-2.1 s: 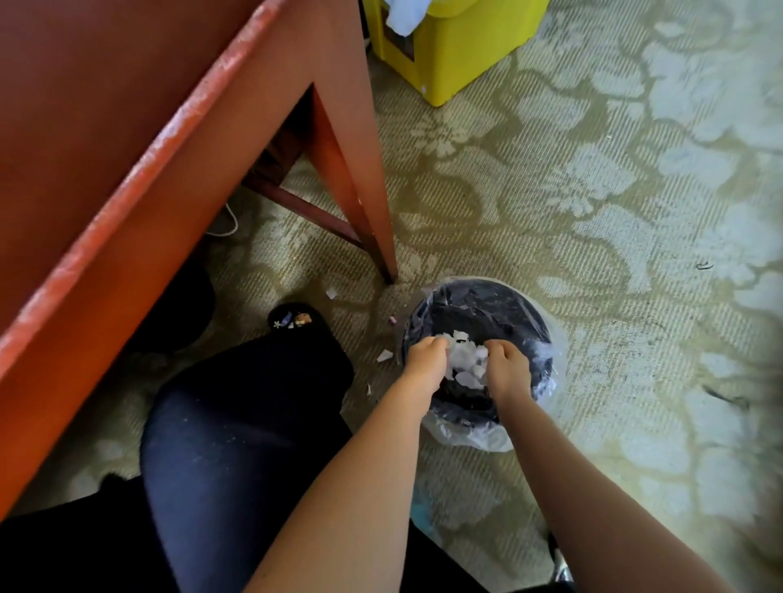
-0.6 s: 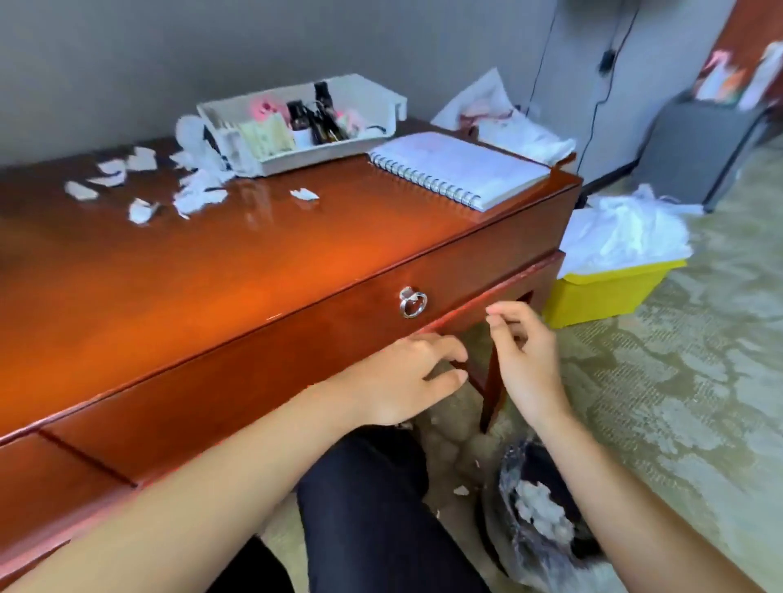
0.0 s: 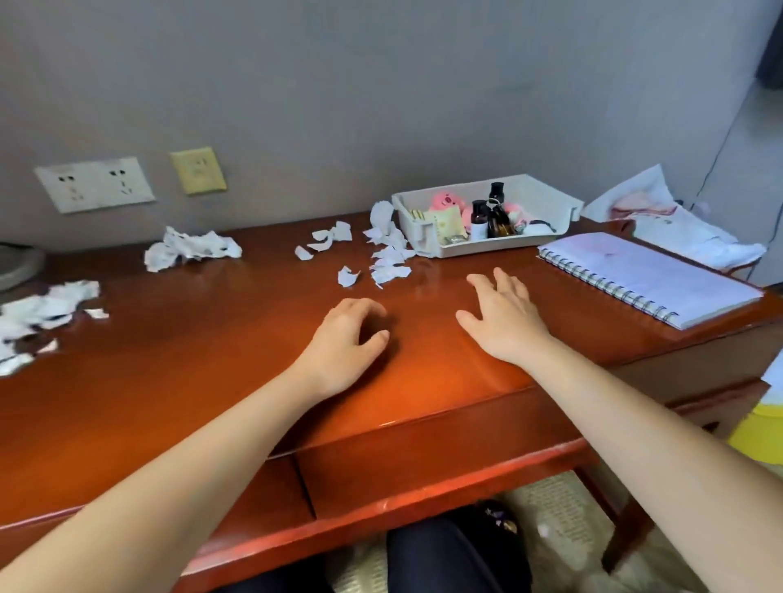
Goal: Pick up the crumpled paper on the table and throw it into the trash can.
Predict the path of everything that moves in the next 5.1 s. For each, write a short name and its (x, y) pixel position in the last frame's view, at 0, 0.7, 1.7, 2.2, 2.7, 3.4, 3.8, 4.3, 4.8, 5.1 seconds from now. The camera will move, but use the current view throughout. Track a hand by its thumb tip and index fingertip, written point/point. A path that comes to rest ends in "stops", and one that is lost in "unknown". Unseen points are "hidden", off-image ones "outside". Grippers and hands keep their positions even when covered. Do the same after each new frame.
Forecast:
bunch of white paper scraps: (327, 240) (327, 240) (342, 246) (335, 250) (332, 255) (314, 243) (310, 239) (445, 327) (732, 547) outside
bunch of white paper scraps: (390, 259) (390, 259) (376, 253) (367, 259) (365, 253) (364, 229) (382, 239) (516, 331) (753, 531) outside
left hand: (387, 329)/(390, 312) (341, 259)/(313, 234) (335, 240)/(330, 252) (347, 267)/(341, 257) (339, 258)/(334, 253) (301, 232)/(299, 254) (296, 220)/(291, 254) (448, 294)/(422, 338) (713, 496)/(679, 529) outside
right hand: (460, 307)/(469, 274) (356, 264)/(365, 234) (359, 245)/(367, 248) (358, 252)/(366, 240) (358, 243)/(367, 245) (363, 220)/(373, 236) (384, 220)/(397, 247) (512, 296)/(539, 340) (735, 486)/outside outside

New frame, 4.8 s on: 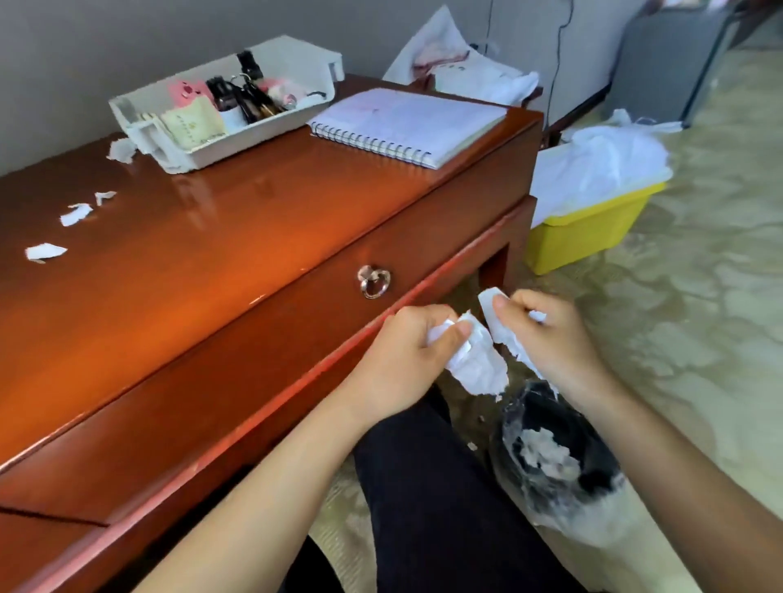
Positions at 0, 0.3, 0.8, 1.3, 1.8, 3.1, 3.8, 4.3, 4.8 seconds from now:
bunch of white paper scraps: (475, 356) (551, 389) (559, 421) (556, 434) (565, 436) hidden hidden hidden hidden
bunch of white paper scraps: (509, 329) (577, 380) (589, 424) (570, 448) (577, 440) hidden hidden hidden hidden
handful of torn white paper: hidden hidden hidden hidden hidden (13, 233) (50, 213) hidden hidden
handful of torn white paper: (121, 150) (121, 150) (121, 150) (121, 150) (121, 150) (121, 150) (118, 142) (110, 169) (129, 174)
left hand: (470, 316)/(449, 357) (548, 370)/(535, 398) (546, 407)/(547, 419) (547, 419)/(543, 425) (568, 391)/(554, 377) (21, 301)/(16, 276) (74, 207)/(76, 205) (18, 212)/(28, 198) (11, 220)/(2, 231)
right hand: (498, 298)/(532, 333) (569, 357)/(595, 387) (588, 410)/(606, 427) (570, 422)/(569, 423) (580, 384)/(576, 387) (62, 247)/(59, 221) (75, 157)/(72, 137) (84, 149)/(76, 146) (102, 170)/(90, 169)

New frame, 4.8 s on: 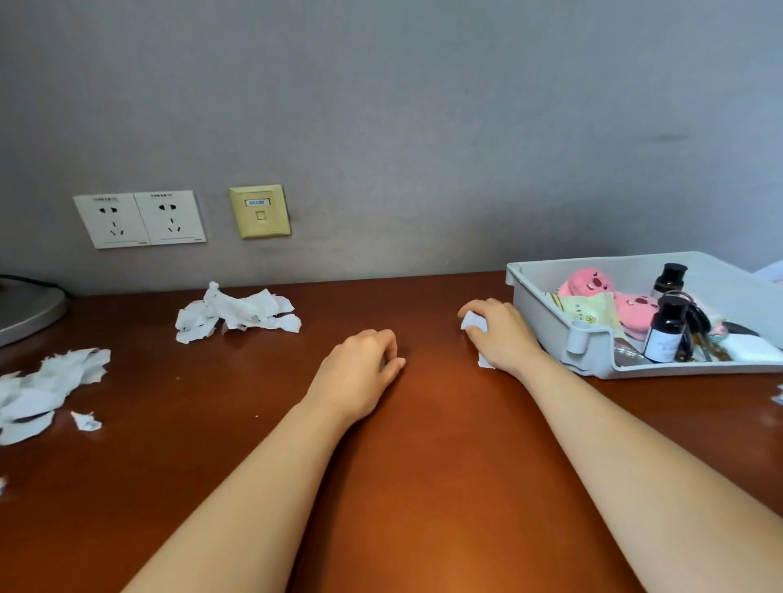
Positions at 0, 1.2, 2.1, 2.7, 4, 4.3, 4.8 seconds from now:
handful of torn white paper: hidden hidden (210, 319) (194, 385) outside hidden hidden
handful of torn white paper: (475, 323) (356, 362) (269, 324) (309, 372) (571, 576) hidden hidden
left hand: (403, 352)/(391, 359) (284, 348)/(260, 392) (205, 325)/(198, 319) (185, 341)/(179, 383) (335, 424)/(288, 548) unknown
right hand: (474, 323)/(458, 314) (339, 335)/(345, 345) (276, 322)/(275, 324) (329, 330)/(346, 356) (499, 400)/(568, 483) outside unknown

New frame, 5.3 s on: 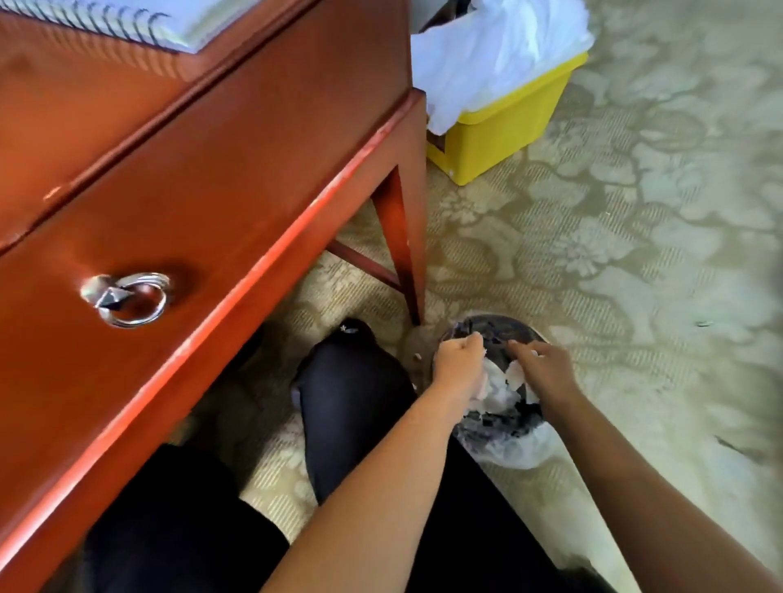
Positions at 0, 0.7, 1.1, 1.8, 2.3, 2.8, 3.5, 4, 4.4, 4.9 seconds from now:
handful of torn white paper: (482, 379) (491, 373) (494, 405) hidden hidden hidden hidden hidden hidden hidden
handful of torn white paper: (519, 375) (516, 381) (512, 414) hidden hidden hidden hidden hidden hidden hidden
left hand: (476, 336)/(472, 359) (484, 362)/(471, 362) (488, 368)/(473, 350) outside outside unknown
right hand: (508, 341)/(515, 362) (523, 354)/(514, 370) (502, 342)/(499, 339) outside outside outside outside outside outside outside

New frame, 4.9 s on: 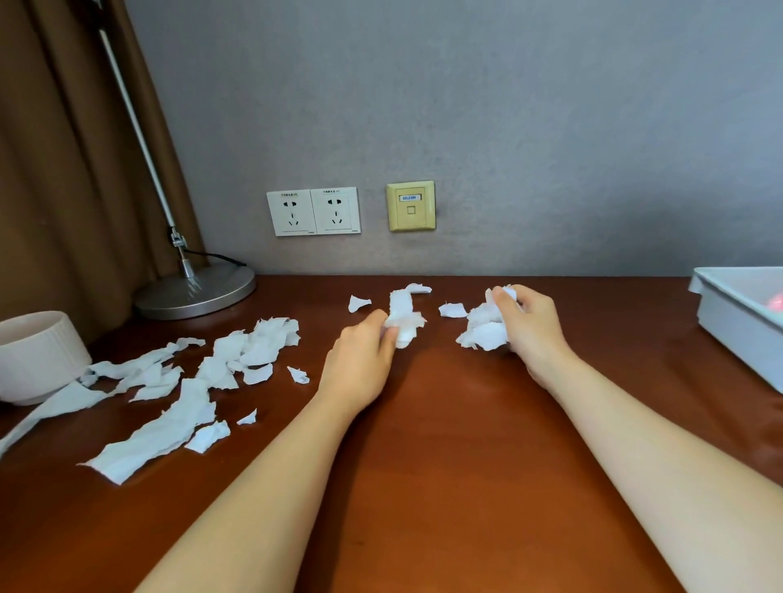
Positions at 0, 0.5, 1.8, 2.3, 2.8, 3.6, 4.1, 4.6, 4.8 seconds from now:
clump of white tissue scraps: (403, 318) (442, 363) hidden hidden hidden hidden hidden hidden hidden
clump of white tissue scraps: (487, 325) (543, 359) hidden hidden hidden hidden hidden hidden hidden
left hand: (392, 319)/(383, 337) (431, 328)/(405, 377) unknown
right hand: (493, 290)/(498, 317) (546, 327)/(547, 358) unknown

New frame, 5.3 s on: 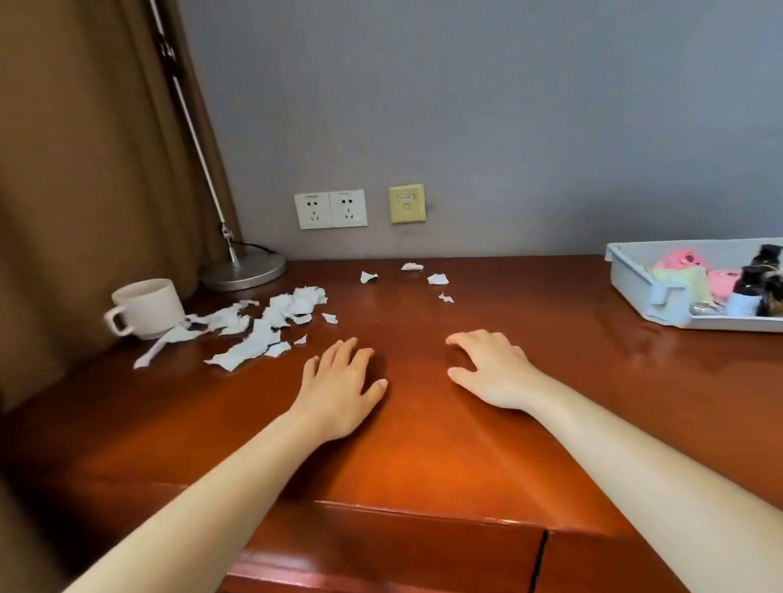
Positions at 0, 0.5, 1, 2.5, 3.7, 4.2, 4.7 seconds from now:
wad of torn white tissue: (303, 301) (303, 301) (303, 301) (339, 282) (343, 275) (345, 292) (387, 341)
bunch of small white paper bits: (438, 279) (438, 279) (438, 279) (394, 281) (380, 293) (408, 296) (472, 338)
left hand: (387, 376)/(372, 343) (373, 305)/(346, 280) (351, 280)/(318, 264) (363, 282)/(356, 277) (341, 261)/(350, 273) (343, 269)/(346, 289) (382, 300)/(389, 329)
right hand: (447, 363)/(443, 334) (414, 303)/(423, 278) (398, 277)/(413, 255) (382, 277)/(383, 279) (364, 287)/(374, 291) (394, 286)/(412, 298) (454, 310)/(466, 334)

